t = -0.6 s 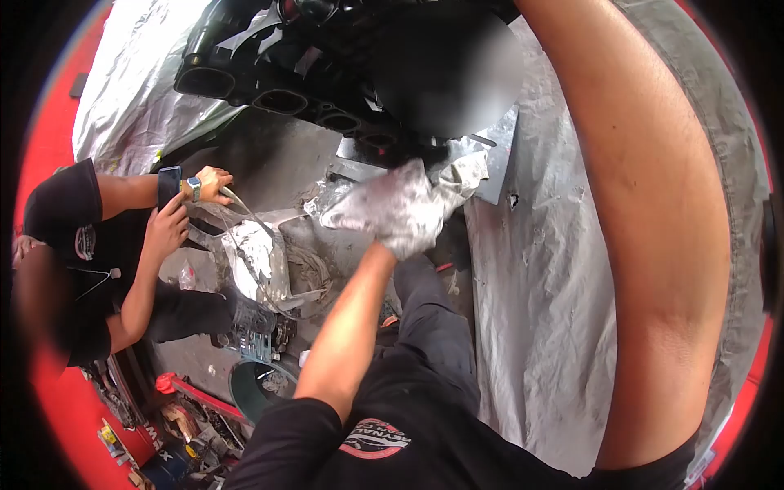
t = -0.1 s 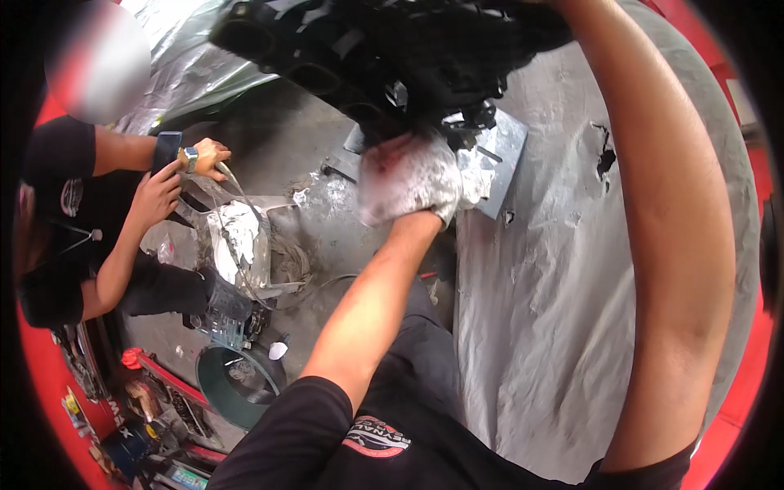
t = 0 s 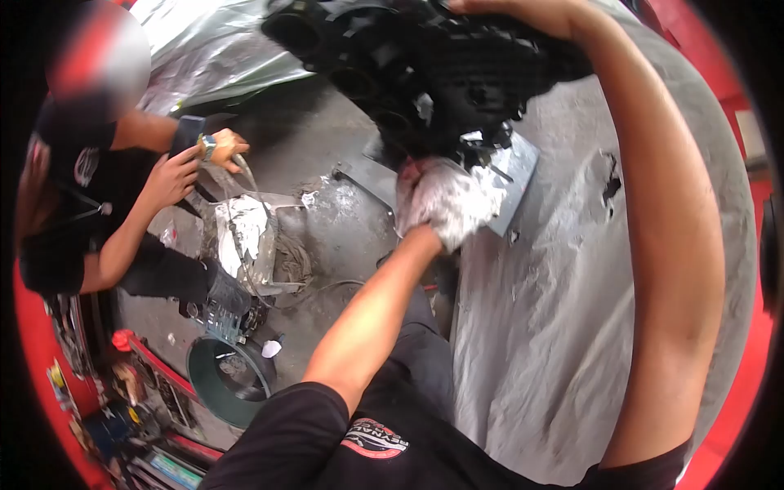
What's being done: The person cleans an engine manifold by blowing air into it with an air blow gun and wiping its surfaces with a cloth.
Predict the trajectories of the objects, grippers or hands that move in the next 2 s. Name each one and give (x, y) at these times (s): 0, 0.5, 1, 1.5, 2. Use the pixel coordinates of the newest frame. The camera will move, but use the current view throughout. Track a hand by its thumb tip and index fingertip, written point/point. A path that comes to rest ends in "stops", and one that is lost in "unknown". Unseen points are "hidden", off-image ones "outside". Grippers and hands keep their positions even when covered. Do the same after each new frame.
black engine intake manifold: (429, 71) (421, 30) (458, 47) (475, 12) (430, 44)
stained white cloth: (447, 200) (375, 210) (333, 71) (391, 56) (322, 233)
left hand: (485, 198)/(464, 192) (430, 203)/(421, 179) (401, 48)/(379, 20) (463, 17)/outside (353, 197)/(342, 148)

